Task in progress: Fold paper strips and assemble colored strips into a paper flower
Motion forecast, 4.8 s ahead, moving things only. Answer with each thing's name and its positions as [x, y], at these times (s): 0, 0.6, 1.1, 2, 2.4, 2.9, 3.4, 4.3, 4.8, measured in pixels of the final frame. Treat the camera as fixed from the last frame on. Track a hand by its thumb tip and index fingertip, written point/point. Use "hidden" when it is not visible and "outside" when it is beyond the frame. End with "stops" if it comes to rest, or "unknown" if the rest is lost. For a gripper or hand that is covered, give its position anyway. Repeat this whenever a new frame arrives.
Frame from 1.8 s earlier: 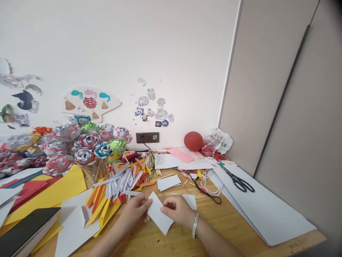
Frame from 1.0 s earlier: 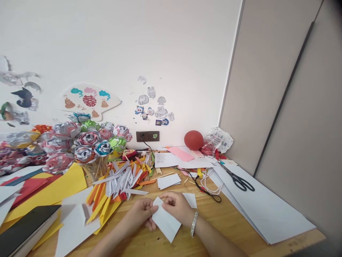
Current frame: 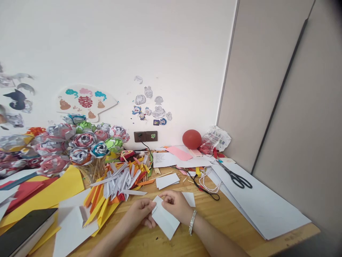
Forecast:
white paper piece: [165, 218] [164, 218] [165, 216] [164, 221] [166, 221] [167, 225] [164, 223] [154, 203] [152, 197]
left hand: [159, 202]/[155, 211] [159, 203]/[158, 208] [160, 203]/[157, 210] [158, 199]/[156, 211] [160, 202]/[157, 213] [162, 205]/[157, 216] [160, 202]/[155, 213] [152, 192]/[150, 205] [156, 198]/[153, 210]
right hand: [164, 204]/[158, 199] [162, 204]/[158, 197] [163, 203]/[159, 197] [161, 202]/[155, 201] [161, 204]/[160, 206] [161, 205]/[161, 209] [161, 203]/[158, 203] [161, 205]/[159, 203] [162, 206]/[155, 208]

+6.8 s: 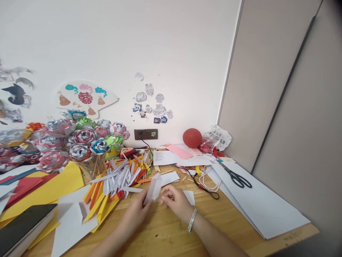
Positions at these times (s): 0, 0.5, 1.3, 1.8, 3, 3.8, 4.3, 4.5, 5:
white paper piece: [154, 189] [156, 196] [162, 213] [164, 216] [163, 215] [164, 219] [164, 222] [163, 223] [163, 217]
left hand: [153, 200]/[154, 200] [151, 192]/[148, 196] [159, 199]/[155, 207] [162, 202]/[154, 210] [159, 200]/[156, 209] [162, 202]/[157, 211] [161, 202]/[156, 212] [160, 202]/[156, 212] [159, 204]/[152, 209]
right hand: [163, 198]/[162, 195] [168, 190]/[167, 187] [164, 200]/[160, 198] [163, 200]/[161, 202] [162, 201]/[155, 198] [160, 202]/[158, 205] [160, 204]/[161, 207] [161, 204]/[162, 207] [161, 201]/[159, 204]

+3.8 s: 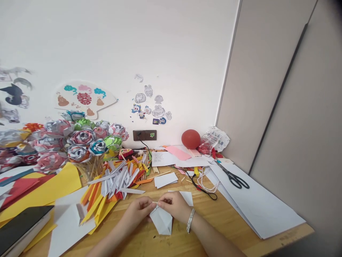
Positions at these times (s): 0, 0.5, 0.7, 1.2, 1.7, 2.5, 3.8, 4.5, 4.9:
white paper piece: [162, 220] [162, 223] [161, 224] [161, 218] [158, 202] [157, 186] [155, 186] [157, 188] [158, 187]
left hand: [160, 203]/[155, 212] [159, 203]/[154, 213] [158, 203]/[154, 213] [157, 205]/[150, 210] [154, 198]/[148, 202] [150, 195]/[147, 190] [149, 193]/[150, 195] [151, 196]/[152, 195] [152, 197]/[152, 197]
right hand: [158, 203]/[156, 207] [158, 205]/[160, 208] [159, 205]/[160, 208] [159, 202]/[157, 205] [165, 193]/[162, 189] [164, 192]/[164, 191] [164, 191]/[163, 192] [162, 193]/[158, 194] [161, 195]/[157, 196]

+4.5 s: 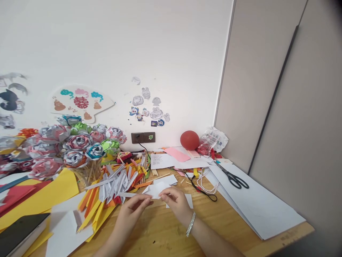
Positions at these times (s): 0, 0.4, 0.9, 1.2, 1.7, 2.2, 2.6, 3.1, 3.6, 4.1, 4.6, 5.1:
white paper piece: [156, 191] [157, 190] [157, 188] [160, 187] [159, 188] [158, 191] [158, 192] [157, 195] stops
left hand: [150, 200]/[151, 199] [151, 201]/[151, 200] [151, 199]/[152, 195] [153, 199]/[154, 194] [152, 199]/[153, 195] [152, 197]/[151, 194] [152, 197]/[151, 193] [153, 199]/[150, 194] [155, 201]/[151, 185] [154, 199]/[150, 194] [151, 198]/[149, 195] [149, 196]/[151, 198]
right hand: [161, 196]/[158, 198] [160, 198]/[156, 199] [163, 193]/[163, 195] [164, 192]/[168, 181] [164, 193]/[166, 183] [161, 195]/[164, 186] [161, 197]/[164, 186] [160, 199]/[162, 189] [158, 203]/[159, 189] [159, 203]/[159, 193] [162, 196]/[163, 190] [164, 195]/[165, 193]

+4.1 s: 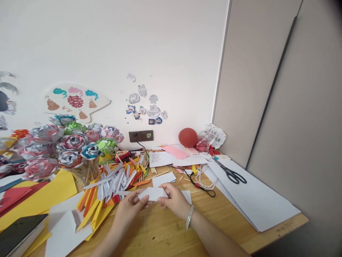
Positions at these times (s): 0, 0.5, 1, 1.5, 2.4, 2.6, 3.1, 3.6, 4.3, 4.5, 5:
white paper piece: [153, 194] [153, 192] [155, 194] [154, 201] [153, 202] [153, 202] [153, 202] [154, 202] [154, 205] stops
left hand: [152, 197]/[149, 191] [149, 196]/[147, 193] [147, 193]/[149, 195] [149, 200]/[150, 202] [147, 196]/[147, 201] [148, 198]/[149, 202] [149, 198]/[148, 200] [150, 201]/[149, 202] [152, 202]/[152, 209] stops
right hand: [158, 200]/[157, 191] [160, 194]/[161, 187] [162, 192]/[164, 190] [160, 198]/[163, 196] [161, 195]/[159, 197] [162, 195]/[158, 197] [162, 196]/[157, 197] [159, 197]/[158, 197] [159, 199]/[156, 201] stops

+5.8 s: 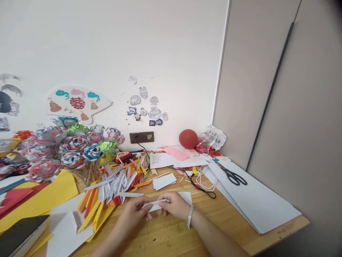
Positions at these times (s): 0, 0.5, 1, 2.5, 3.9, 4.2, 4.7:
white paper piece: [156, 206] [155, 203] [154, 205] [154, 199] [156, 213] [156, 214] [142, 185]
left hand: [154, 204]/[155, 207] [151, 202]/[153, 202] [154, 206]/[156, 203] [148, 196]/[147, 200] [156, 213]/[150, 223] [158, 212]/[149, 225] [137, 192]/[134, 207]
right hand: [157, 205]/[156, 206] [161, 204]/[156, 202] [158, 204]/[157, 204] [161, 197]/[156, 198] [156, 212]/[155, 213] [157, 210]/[156, 212] [164, 190]/[162, 188]

